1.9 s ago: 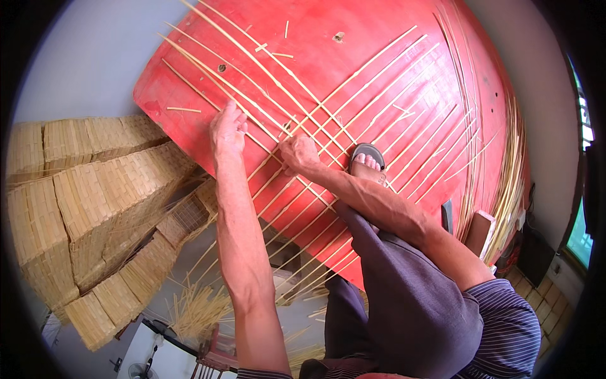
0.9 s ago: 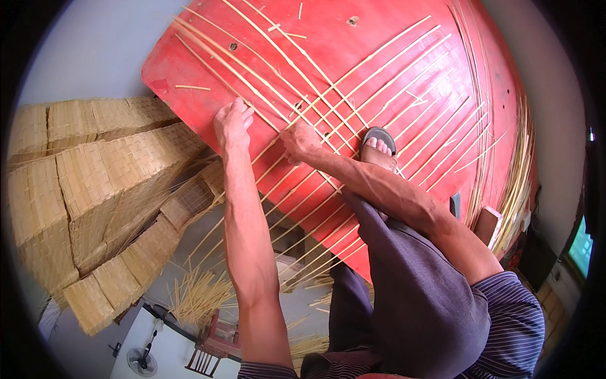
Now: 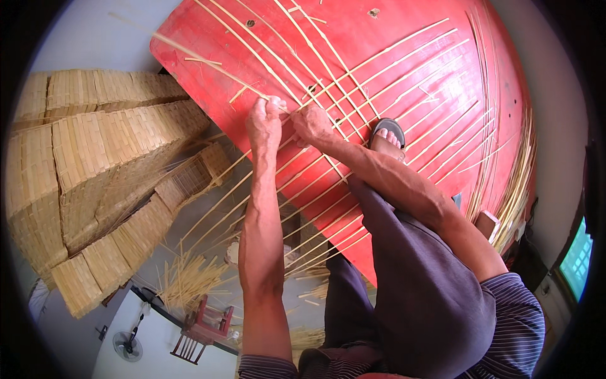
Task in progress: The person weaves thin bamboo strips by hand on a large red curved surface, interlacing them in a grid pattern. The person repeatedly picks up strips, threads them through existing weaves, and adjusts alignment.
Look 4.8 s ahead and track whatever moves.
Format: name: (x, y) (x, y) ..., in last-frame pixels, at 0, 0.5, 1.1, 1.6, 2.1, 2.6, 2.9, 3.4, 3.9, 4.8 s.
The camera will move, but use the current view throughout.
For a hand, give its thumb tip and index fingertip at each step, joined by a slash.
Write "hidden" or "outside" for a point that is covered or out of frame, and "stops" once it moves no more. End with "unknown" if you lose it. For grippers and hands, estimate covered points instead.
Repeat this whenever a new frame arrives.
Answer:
long thin bamboo strip: (268, 98) (287, 117) stops
thin bamboo cross strip: (305, 104) (278, 126) (283, 123) stops
thin bamboo cross strip: (329, 108) (329, 108) (329, 108) (329, 108) (329, 108) (329, 108) (288, 140) (300, 151) (295, 139) (292, 137)
thin bamboo cross strip: (339, 122) (339, 122) (339, 122) (339, 122) (339, 122) (339, 122) (339, 122) (339, 122) (339, 122) (304, 147)
left hand: (273, 99)/(274, 101) (254, 151)/(232, 145) (277, 131)/(267, 132) (281, 125)/(274, 130) (286, 121)/(282, 122) (272, 164)/(264, 156) (275, 160)/(264, 154) (311, 130)/(309, 134) (289, 156)/(282, 152) (301, 150)/(292, 153)
right hand: (293, 117)/(295, 133) (296, 115)/(302, 112) (297, 115)/(303, 109) (293, 116)/(300, 106) (290, 116)/(297, 107) (308, 121)/(301, 111) (308, 119)/(301, 108) (312, 115)/(310, 106) (323, 128)/(321, 125) (318, 135)/(316, 130)

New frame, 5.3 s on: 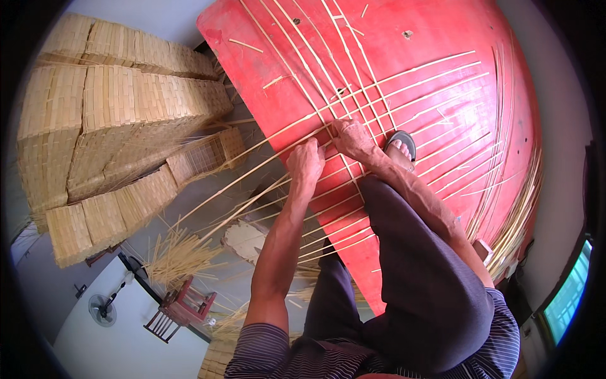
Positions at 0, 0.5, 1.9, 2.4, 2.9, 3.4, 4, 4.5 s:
thin bamboo cross strip: (323, 146) (320, 161) (322, 146) stops
thin bamboo cross strip: (331, 157) hidden (323, 180) (323, 172) (328, 159) stops
thin bamboo cross strip: (336, 171) (336, 171) (336, 171) (336, 171) (330, 176) (330, 184) (329, 187) (333, 180)
thin bamboo cross strip: (342, 185) (342, 185) (342, 185) (342, 185) (342, 185) hidden hidden (326, 188)
left hand: (323, 147)/(314, 150) (329, 151)/(326, 152) (338, 163)/(333, 166) (323, 167)/(321, 160) (306, 199)/(301, 194) (347, 178)/(337, 177) (344, 177)/(340, 177) (328, 187)/(329, 183)
right hand: (338, 137)/(338, 133) (332, 140)/(337, 134) (335, 149)/(336, 145) (345, 155)/(346, 148) (351, 163)/(351, 158) (347, 173)/(346, 162) (346, 170)/(345, 160) (352, 175)/(349, 168)

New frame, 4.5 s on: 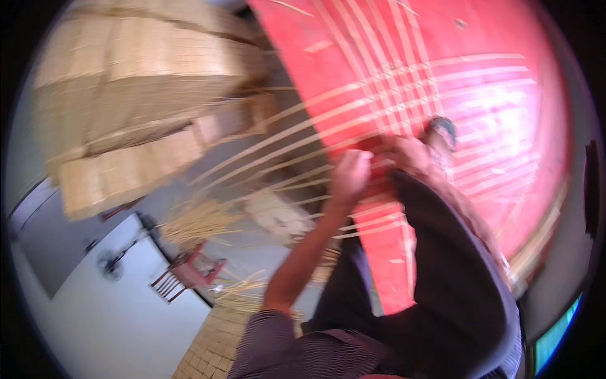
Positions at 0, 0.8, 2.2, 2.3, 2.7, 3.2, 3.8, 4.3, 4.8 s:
thin bamboo cross strip: (350, 87) (350, 87) (350, 87) (350, 87) (350, 87) (350, 87) (350, 87) (350, 87) (418, 67)
thin bamboo cross strip: (366, 159) (375, 149) (375, 149) (375, 149) (375, 149) hidden hidden hidden hidden
thin bamboo cross strip: (360, 166) (379, 169) (377, 165) (377, 165) (377, 165) hidden hidden hidden hidden
thin bamboo cross strip: (381, 182) (381, 182) (381, 187) (385, 191) (375, 194) hidden hidden hidden hidden
long thin bamboo strip: (433, 81) (433, 81) (433, 81) (433, 81) (433, 81) (431, 80) (429, 84) (419, 83) (423, 85)
left hand: (363, 165)/(364, 160) (379, 173)/(374, 170) (386, 187)/(382, 185) (394, 185)/(387, 182) (393, 187)/(390, 183) (417, 75)/(405, 76) (425, 71)/(408, 74) (410, 68)/(400, 74) (412, 67)/(403, 72)
right hand: (388, 157)/(386, 150) (396, 162)/(398, 158) (401, 170)/(405, 165) (400, 169)/(404, 165) (392, 169)/(394, 171) (452, 91)/(448, 91) (434, 111)/(435, 105) (480, 59)/(474, 62) (440, 58)/(431, 64)

